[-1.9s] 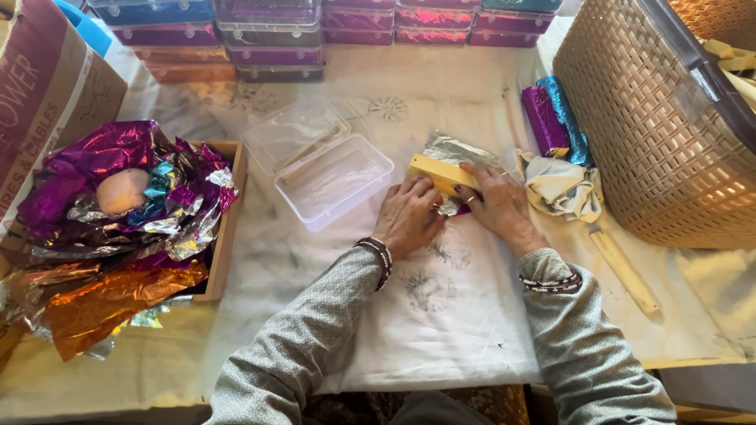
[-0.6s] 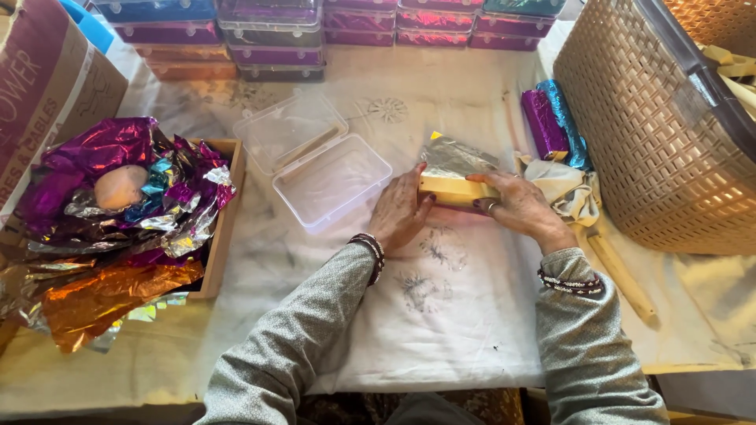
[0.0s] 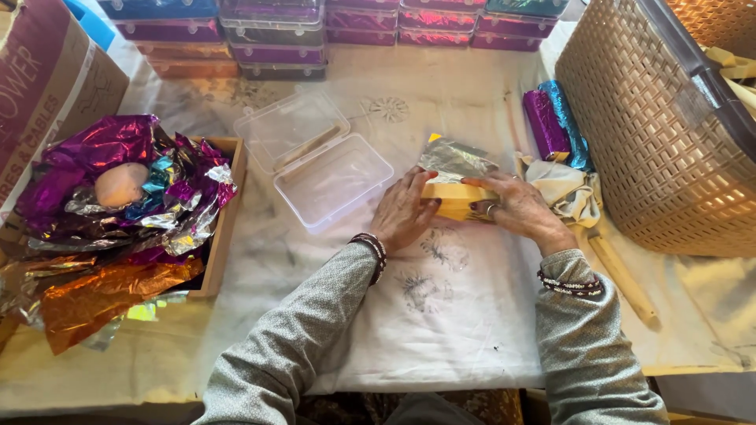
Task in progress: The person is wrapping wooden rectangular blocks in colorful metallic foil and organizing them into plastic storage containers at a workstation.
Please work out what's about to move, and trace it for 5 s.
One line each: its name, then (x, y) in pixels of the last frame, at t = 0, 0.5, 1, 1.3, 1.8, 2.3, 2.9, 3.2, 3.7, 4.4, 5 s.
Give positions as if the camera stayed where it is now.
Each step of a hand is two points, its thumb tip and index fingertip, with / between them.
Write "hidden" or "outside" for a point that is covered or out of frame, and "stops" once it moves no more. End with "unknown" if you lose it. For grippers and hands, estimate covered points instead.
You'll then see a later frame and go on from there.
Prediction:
magenta and silver foil sheet: (456, 168) (456, 167) (455, 171) (453, 178) (454, 181) (454, 183) (465, 174) (460, 170) (455, 171) stops
left hand: (433, 198)/(433, 169) (426, 210)/(434, 192) (430, 204)/(435, 190) (430, 195)/(431, 188) (439, 222)/(439, 195) (433, 220)/(432, 164) (428, 211)/(426, 205) (431, 216)/(437, 202) (438, 225)/(438, 218) (438, 222)/(436, 219) (438, 203)/(437, 174)
right hand: (474, 213)/(463, 180) (470, 206)/(465, 179) (483, 204)/(465, 181) (473, 199)/(464, 183) (471, 218)/(475, 188) (464, 224)/(472, 195) (472, 192)/(474, 179) (466, 212)/(475, 181) (467, 205)/(470, 177) (466, 211)/(465, 180) (478, 210)/(465, 184)

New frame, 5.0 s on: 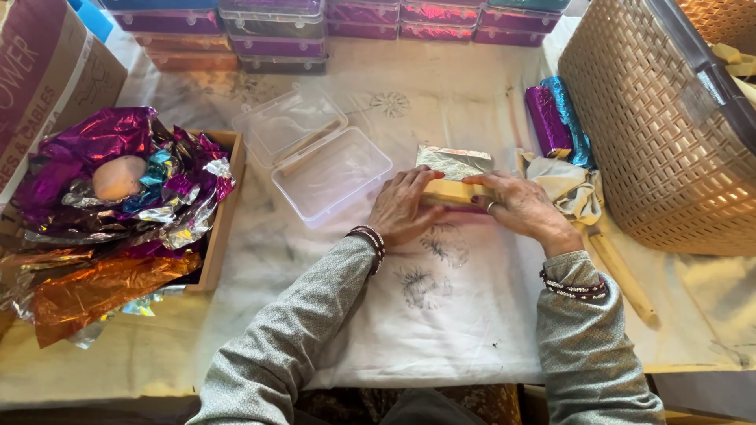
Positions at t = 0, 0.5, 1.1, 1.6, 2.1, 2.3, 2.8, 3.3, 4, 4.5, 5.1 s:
magenta and silver foil sheet: (455, 169) (454, 173) (453, 176) (454, 190) (455, 195) (455, 195) (456, 194) (455, 195) (456, 199) hidden hidden
left hand: (440, 199)/(439, 169) (434, 207)/(437, 185) (435, 197)/(435, 188) (431, 191)/(429, 191) (438, 195)/(430, 195) (448, 217)/(434, 197) (439, 217)/(433, 189) (434, 199)/(422, 185) (434, 208)/(437, 186) (432, 202)/(435, 186) (428, 191)/(433, 179)
right hand: (480, 206)/(467, 179) (480, 207)/(466, 180) (484, 204)/(464, 181) (478, 203)/(475, 192) (482, 202)/(475, 183) (483, 199)/(476, 185) (487, 207)/(474, 186) (494, 201)/(480, 189) (490, 196)/(482, 187) (481, 205)/(473, 186) (477, 198)/(472, 189)

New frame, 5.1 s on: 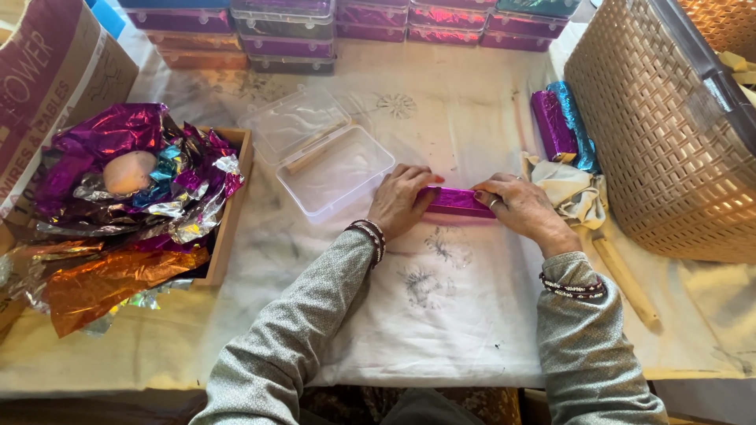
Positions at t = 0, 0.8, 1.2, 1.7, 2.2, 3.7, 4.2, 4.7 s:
wooden block: (458, 202) (456, 200) (457, 198) (456, 195) (457, 198) (458, 185) (470, 163) (486, 146)
clear plastic hinged container: (321, 157) (321, 157) (321, 157) (321, 157) (321, 157) (321, 157) (327, 157) (336, 166)
left hand: (431, 191)/(436, 180) (435, 201)/(437, 189) (434, 191)/(440, 182) (431, 202)/(442, 181) (432, 197)/(439, 182) (432, 185)/(432, 172) (427, 183)/(431, 158) (394, 185)/(408, 157)
right hand: (480, 200)/(475, 190) (477, 203)/(474, 188) (476, 195)/(476, 192) (476, 210)/(475, 184) (476, 202)/(473, 187) (480, 201)/(471, 169) (495, 180)/(494, 154) (507, 170)/(514, 142)

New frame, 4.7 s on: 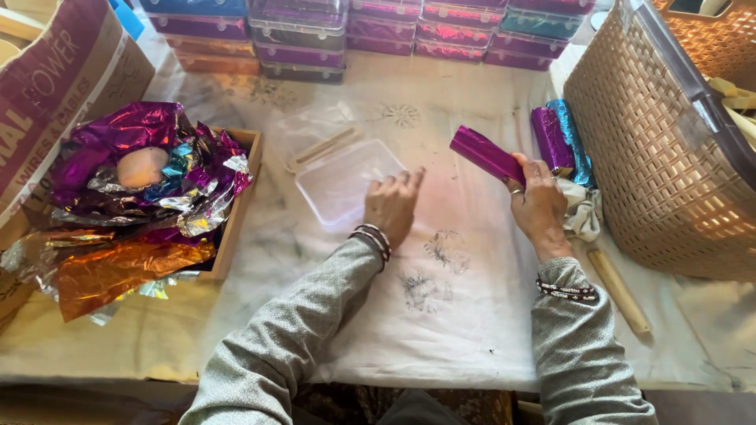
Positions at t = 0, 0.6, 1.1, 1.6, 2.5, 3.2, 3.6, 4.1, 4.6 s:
wooden block: (488, 156) (441, 175) (435, 188) (428, 213) (426, 215) (436, 204) stops
clear plastic hinged container: (343, 170) (428, 169) (432, 171) (434, 176) (435, 177) (430, 166) stops
left hand: (398, 191)/(412, 163) (455, 209)/(458, 199) (390, 160)/(391, 148) (393, 159)/(395, 152) (392, 162)/(390, 148) (404, 172)/(388, 148) (406, 174)/(388, 147) (399, 168)/(386, 148) (396, 164)/(386, 147)
right hand: (508, 180)/(515, 152) (469, 192)/(466, 164) (460, 203)/(456, 173) (449, 218)/(439, 202) (452, 207)/(448, 199) (450, 205)/(458, 173) (521, 189)/(523, 174) (547, 185)/(547, 187) (538, 175)/(545, 172)

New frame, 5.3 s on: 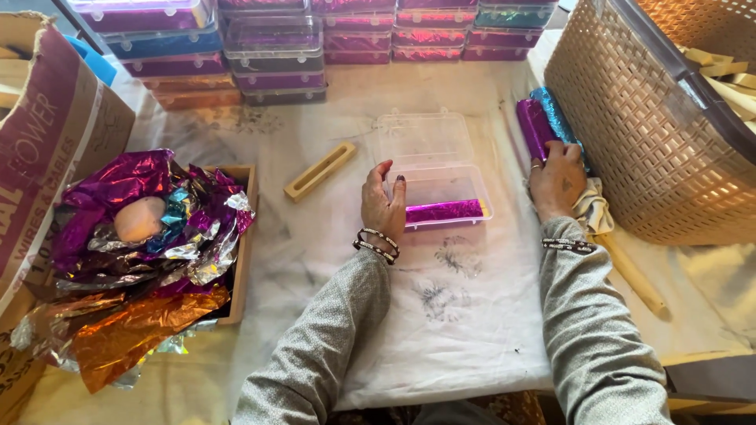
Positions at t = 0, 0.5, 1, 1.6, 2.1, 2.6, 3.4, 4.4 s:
purple foil-wrapped block: (537, 132) (506, 151) (513, 148) (520, 144) (477, 174) (462, 186) (443, 182) (441, 187)
left hand: (401, 178)/(388, 162) (401, 179)/(388, 162) (404, 179)/(388, 160) (407, 178)/(391, 158) (433, 191)/(393, 130) (435, 200)/(438, 183) (407, 170)/(410, 171) (412, 203)/(406, 184)
right hand: (533, 161)/(549, 145) (522, 180)/(530, 163) (533, 173)/(535, 156) (536, 164)/(545, 151) (529, 174)/(520, 162) (519, 170)/(506, 165) (477, 195)/(482, 169) (479, 193)/(477, 174)

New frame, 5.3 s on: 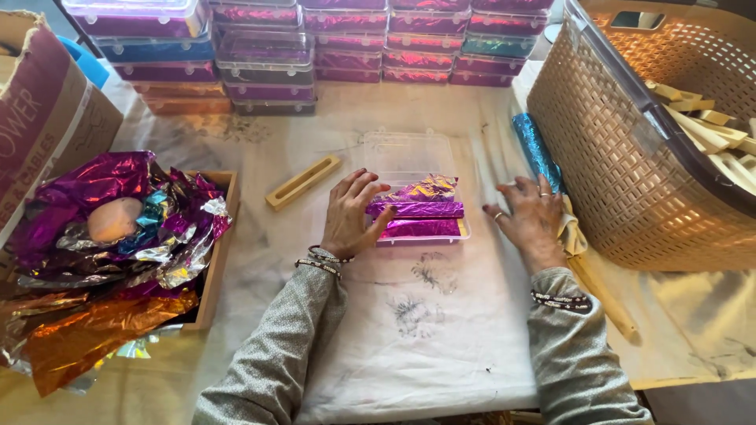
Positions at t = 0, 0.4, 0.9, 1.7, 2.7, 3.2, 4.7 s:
blue foil-wrapped block: (536, 152) (536, 152) (536, 152) (536, 152) (536, 152) (502, 169) (437, 207)
crumpled cream cloth: (569, 230) (599, 247) (583, 238) (568, 274) (601, 266) stops
left hand: (391, 209)/(385, 189) (393, 207)/(384, 187) (389, 205)/(382, 188) (379, 195)/(381, 187) (375, 191)/(376, 183) (375, 192)/(376, 184) (400, 214)/(394, 154)
right hand: (488, 210)/(500, 186) (545, 216)/(548, 216) (511, 194)/(516, 188) (571, 254)/(581, 260) (541, 189)/(553, 176) (520, 202)/(530, 189) (499, 206)/(482, 204)

